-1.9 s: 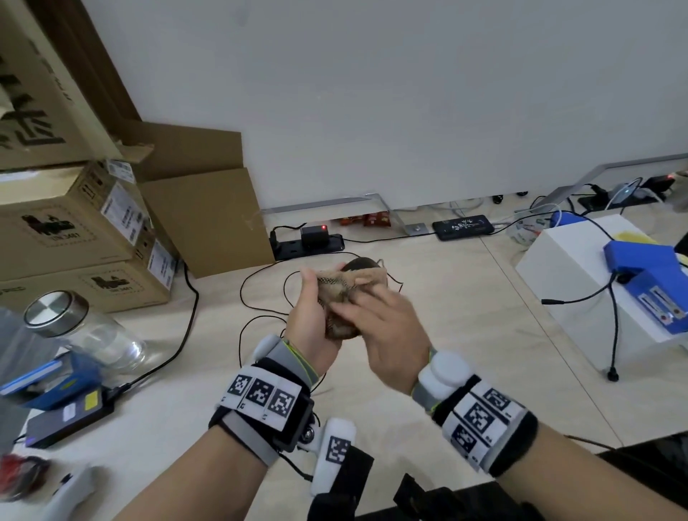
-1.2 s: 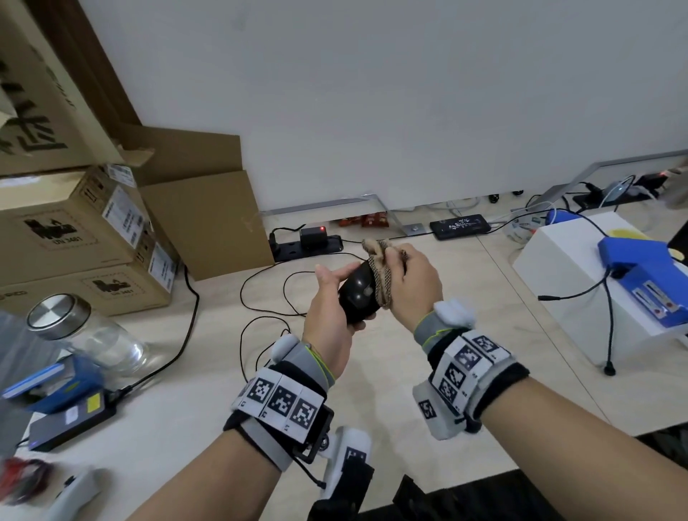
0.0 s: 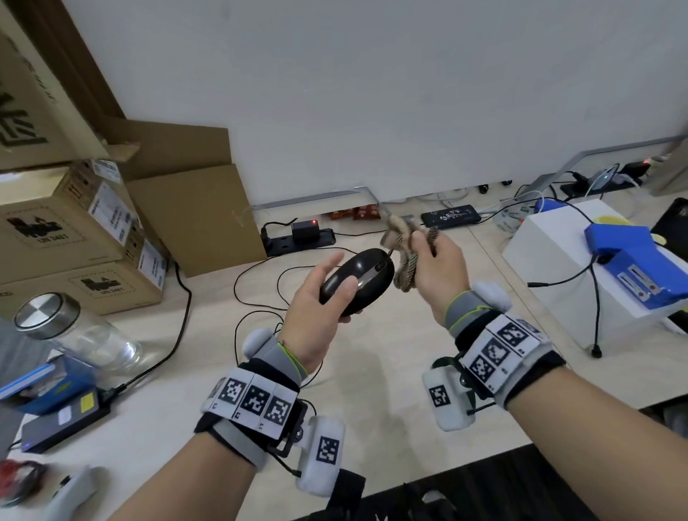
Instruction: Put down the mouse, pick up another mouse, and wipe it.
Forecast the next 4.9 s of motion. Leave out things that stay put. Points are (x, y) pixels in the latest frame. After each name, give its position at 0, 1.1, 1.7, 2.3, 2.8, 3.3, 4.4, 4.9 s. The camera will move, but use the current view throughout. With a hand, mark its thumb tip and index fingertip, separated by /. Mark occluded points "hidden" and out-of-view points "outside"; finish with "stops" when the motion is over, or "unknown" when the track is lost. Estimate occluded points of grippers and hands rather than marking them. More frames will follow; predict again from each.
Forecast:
glossy black wired mouse: (358, 280) (334, 278) (339, 288) (342, 293) (345, 296) (341, 294) (335, 272) (358, 294)
brown cloth: (403, 251) (387, 258) (356, 273) (359, 258) (359, 253) (354, 261) (352, 280) (364, 252)
left hand: (354, 278)/(346, 253) (328, 274)/(312, 257) (323, 260)/(346, 273) (330, 274)/(351, 282) (332, 270)/(347, 258) (322, 259)/(352, 261) (339, 272)/(342, 266) (332, 259)/(368, 281)
right hand: (416, 233)/(405, 241) (396, 253)/(390, 252) (355, 275)/(368, 276) (367, 251)/(366, 260) (367, 241)/(376, 265) (361, 257)/(360, 263) (368, 297)/(357, 277) (378, 257)/(374, 253)

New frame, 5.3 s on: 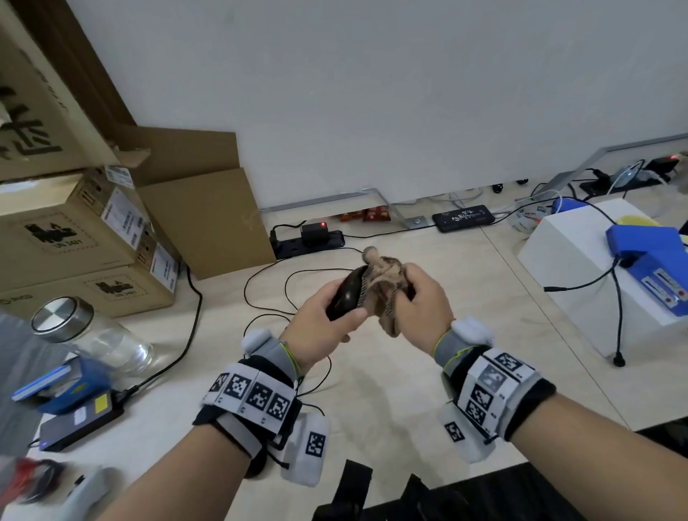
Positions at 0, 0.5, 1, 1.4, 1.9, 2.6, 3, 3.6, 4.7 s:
glossy black wired mouse: (347, 294) (341, 301) (326, 288) (354, 292) (348, 292) (341, 295) (348, 307) (363, 305) (348, 276)
brown cloth: (383, 287) (353, 298) (389, 279) (384, 277) (335, 312) (388, 278) (344, 287) (365, 263) (368, 274)
left hand: (364, 310)/(358, 284) (348, 316)/(330, 249) (325, 289)/(317, 272) (350, 281)/(356, 298) (350, 282)/(356, 287) (315, 283)/(354, 295) (342, 270)/(369, 270) (351, 267)/(367, 290) (333, 256)/(346, 245)
right hand: (396, 291)/(393, 292) (365, 308)/(360, 300) (402, 281)/(398, 284) (384, 274)/(381, 275) (356, 335)/(352, 326) (403, 284)/(390, 280) (368, 316)/(346, 264) (367, 274)/(358, 240) (356, 279)/(351, 262)

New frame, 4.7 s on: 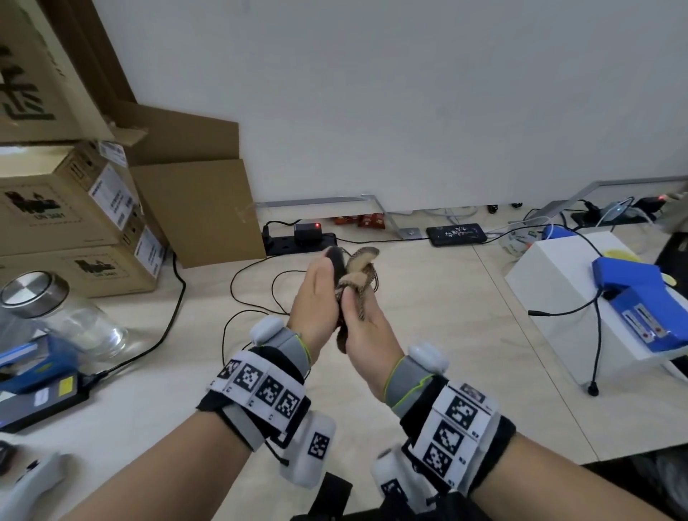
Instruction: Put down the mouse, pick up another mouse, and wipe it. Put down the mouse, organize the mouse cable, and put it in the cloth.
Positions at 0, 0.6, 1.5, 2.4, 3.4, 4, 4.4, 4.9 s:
glossy black wired mouse: (338, 279) (344, 281) (356, 283) (333, 279) (346, 321) (341, 379) (338, 441) (340, 440)
brown cloth: (358, 279) (351, 281) (364, 295) (361, 304) (376, 288) (376, 338) (382, 314) (384, 297)
left hand: (324, 257)/(339, 248) (343, 262)/(351, 268) (334, 264)/(361, 248) (343, 260)/(350, 270) (356, 300)/(364, 311) (359, 367)/(360, 370) (353, 435)/(336, 438) (355, 431)/(331, 418)
right hand: (345, 284)/(342, 266) (341, 297)/(338, 265) (361, 271)/(334, 285) (351, 274)/(333, 290) (383, 275)/(366, 283) (372, 312)/(361, 339) (380, 287)/(375, 305) (382, 268)/(374, 286)

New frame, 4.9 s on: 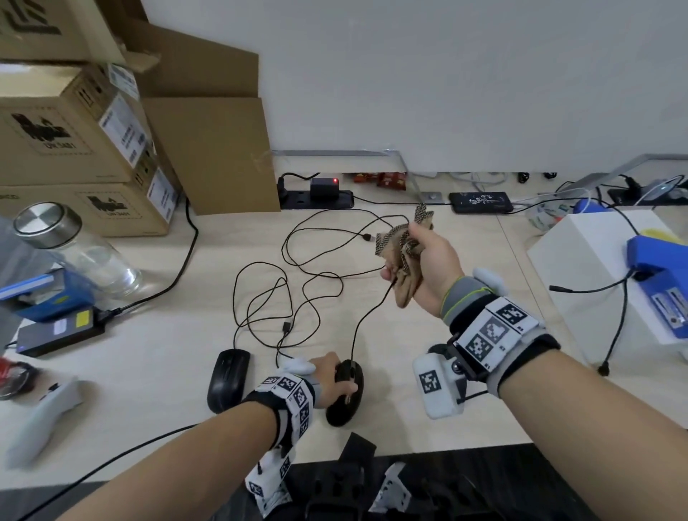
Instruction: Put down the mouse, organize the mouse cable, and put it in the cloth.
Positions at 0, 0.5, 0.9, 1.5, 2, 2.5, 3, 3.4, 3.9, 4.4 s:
brown cloth: (404, 256) (393, 273) (441, 238) (446, 249) (426, 257) (454, 220) (453, 241) (432, 243) (397, 262) (417, 248)
left hand: (360, 385)/(336, 372) (380, 311)/(382, 302) (326, 354)/(320, 352) (394, 344)/(390, 302) (423, 320)/(408, 326) (368, 365)/(367, 331) (384, 327)/(380, 339) (361, 346)/(358, 325) (383, 266)/(372, 283) (380, 315)/(353, 318)
right hand: (405, 225)/(395, 243) (396, 250)/(386, 263) (454, 206)/(446, 220) (462, 217)/(441, 224) (430, 227)/(414, 240) (469, 185)/(451, 199) (467, 203)/(449, 218) (448, 202)/(428, 214) (416, 232)/(377, 242) (429, 219)/(414, 228)

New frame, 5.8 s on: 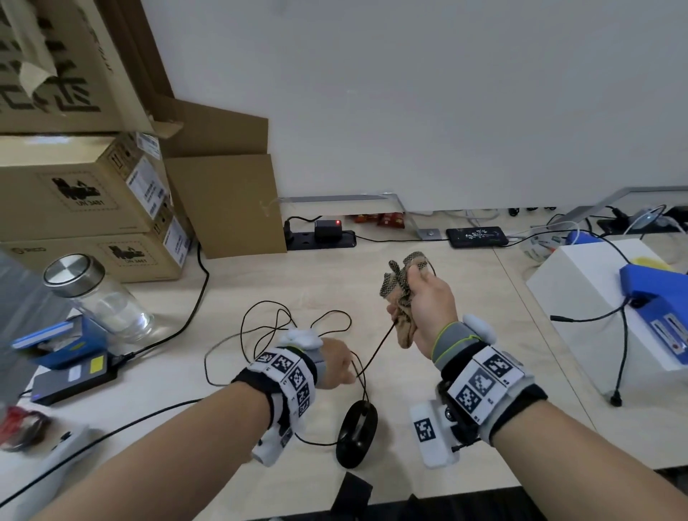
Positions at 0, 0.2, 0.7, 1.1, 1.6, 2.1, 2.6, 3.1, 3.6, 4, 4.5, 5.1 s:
brown cloth: (402, 295) (423, 282) (407, 290) (405, 301) (401, 301) (414, 312) (399, 314) (388, 321) (401, 347) (418, 311) (419, 304) (418, 301)
left hand: (358, 371)/(332, 372) (315, 402)/(290, 389) (385, 291)/(377, 308) (394, 349)/(390, 350) (395, 301)/(377, 298) (381, 306)/(378, 270) (372, 283)/(388, 283) (381, 269)/(388, 292) (360, 274)/(367, 285) (376, 314)/(388, 311) (395, 300)/(404, 311) (399, 298)/(394, 311)
right hand: (411, 269)/(398, 283) (436, 256)/(421, 267) (421, 260)/(403, 269) (416, 274)/(395, 285) (417, 285)/(382, 284) (456, 276)/(394, 281) (384, 333)/(402, 290) (414, 310)/(405, 309) (415, 294)/(382, 314) (462, 276)/(411, 273) (405, 299)/(399, 282) (405, 292)/(393, 284)

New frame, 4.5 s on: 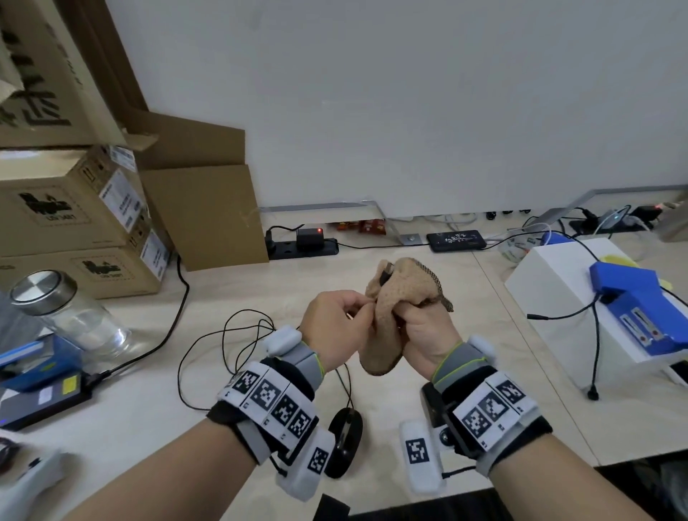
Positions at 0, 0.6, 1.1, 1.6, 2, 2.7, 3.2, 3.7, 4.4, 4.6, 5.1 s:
glossy black wired mouse: (344, 443) (344, 443) (344, 443) (344, 443) (344, 443) (344, 443) (379, 432) (412, 423) stops
brown cloth: (397, 307) (395, 305) (388, 296) (377, 308) (364, 314) (368, 387) (377, 381) (400, 362) (436, 306) (458, 284) (450, 362)
left hand: (371, 304)/(381, 314) (375, 303)/(372, 316) (375, 303)/(372, 314) (336, 291)/(346, 300) (349, 312)/(347, 328) (298, 378)/(298, 382) (299, 446)/(299, 426) (327, 368)/(337, 366) (339, 322)/(335, 297) (333, 353)/(325, 337) (311, 384)/(313, 374)
right hand: (382, 303)/(376, 287) (382, 297)/(371, 289) (386, 284)/(377, 292) (394, 277)/(377, 275) (367, 287)/(355, 304) (331, 374)/(362, 388) (358, 417)/(390, 385) (391, 371)/(403, 368) (434, 300)/(428, 298) (453, 288)/(455, 284) (431, 358)/(431, 341)

